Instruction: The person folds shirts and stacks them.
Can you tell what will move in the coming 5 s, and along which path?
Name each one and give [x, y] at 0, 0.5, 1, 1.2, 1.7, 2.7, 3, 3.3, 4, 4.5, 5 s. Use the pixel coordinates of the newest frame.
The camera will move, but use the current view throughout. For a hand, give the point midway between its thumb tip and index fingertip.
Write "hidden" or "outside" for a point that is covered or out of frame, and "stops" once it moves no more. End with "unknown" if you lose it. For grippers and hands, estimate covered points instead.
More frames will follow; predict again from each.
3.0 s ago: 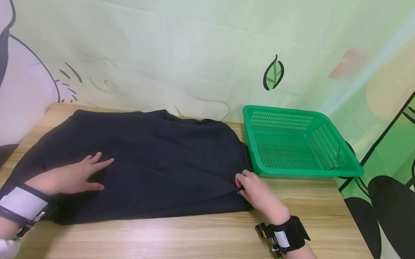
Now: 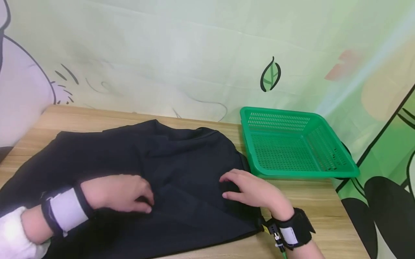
black button-up shirt: [146, 186] [152, 189] [154, 186] [152, 187] [148, 191] [145, 193] [143, 192] [142, 192] [140, 193] [136, 192] [135, 195]
left hand: [154, 200] [168, 126] [185, 110] [191, 133] [177, 131] [148, 171] [143, 140] [155, 142] [138, 139] [101, 129] [84, 139]
right hand: [218, 184] [209, 168] [211, 170] [212, 170] [213, 170] [214, 171] [215, 166] [213, 157] [227, 153] [223, 152] [224, 157]

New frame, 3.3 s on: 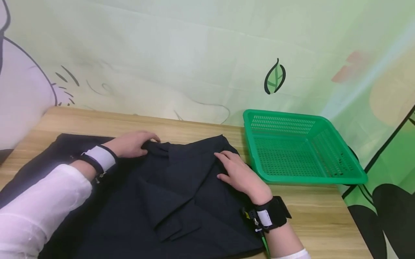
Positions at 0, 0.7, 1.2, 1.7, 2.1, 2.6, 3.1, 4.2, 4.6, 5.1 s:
black button-up shirt: [141, 196] [139, 197] [134, 196] [134, 199] [134, 202] [133, 203] [134, 202] [134, 193] stops
left hand: [155, 145] [138, 142] [101, 131] [84, 142] [77, 154] [104, 152] [85, 144] [170, 183] [101, 192] [106, 187]
right hand: [214, 161] [229, 156] [225, 156] [226, 161] [222, 168] [216, 170] [215, 170] [212, 167] [215, 165] [219, 161]

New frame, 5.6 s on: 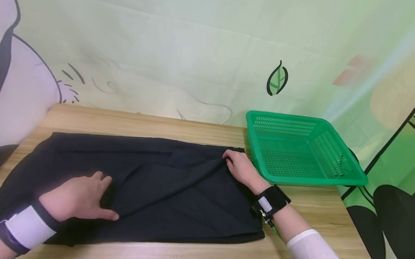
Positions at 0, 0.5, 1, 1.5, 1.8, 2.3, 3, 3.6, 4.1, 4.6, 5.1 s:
black button-up shirt: [137, 189] [137, 189] [137, 190] [138, 190] [137, 190] [136, 191] [137, 190] [134, 199] [129, 199] [143, 199] [188, 186]
left hand: [115, 194] [94, 175] [75, 135] [101, 144] [89, 143] [70, 149] [133, 181] [130, 202] [104, 201] [144, 206] [198, 205]
right hand: [221, 155] [227, 156] [223, 152] [220, 152] [219, 152] [219, 152] [216, 158] [204, 165] [215, 171] [208, 155] [192, 147]

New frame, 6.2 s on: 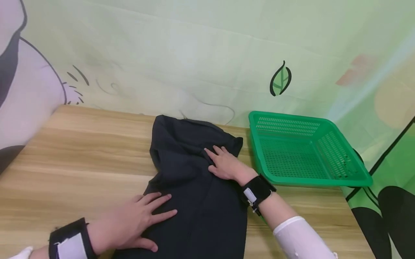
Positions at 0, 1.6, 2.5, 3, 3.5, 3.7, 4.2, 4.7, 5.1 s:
left hand: [171, 222] [175, 236] [170, 211] [168, 215] [162, 222] [165, 210] [164, 185] [160, 168] [168, 218]
right hand: [205, 155] [234, 234] unknown

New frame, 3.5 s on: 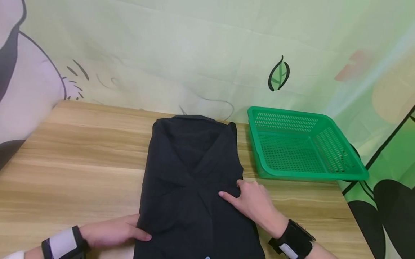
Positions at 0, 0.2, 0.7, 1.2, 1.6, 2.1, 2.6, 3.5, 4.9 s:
black button-up shirt: [196, 189] [195, 188] [196, 186] [195, 183] [194, 183] [193, 184] [196, 189] [196, 191] [187, 166]
left hand: [161, 215] [164, 204] [163, 179] [159, 163] [167, 212] [165, 226] [165, 240] [168, 242] [154, 130]
right hand: [226, 188] [226, 188] [232, 175] [230, 170] [227, 200] [232, 223] [234, 240] [247, 229] [221, 145]

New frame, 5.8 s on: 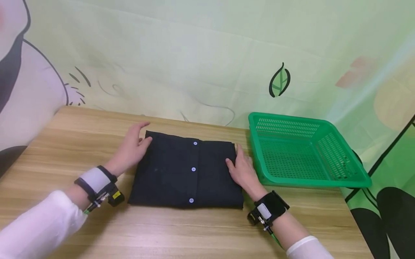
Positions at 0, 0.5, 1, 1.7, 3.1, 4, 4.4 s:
black button-up shirt: [187, 171] [188, 171] [190, 168] [188, 156] [190, 168] [171, 162] [164, 160]
left hand: [155, 133] [173, 195] [164, 177] [141, 119] [167, 148] [175, 181] [184, 180]
right hand: [229, 149] [209, 160] [183, 187] [196, 144] [212, 171] [207, 177] [199, 181]

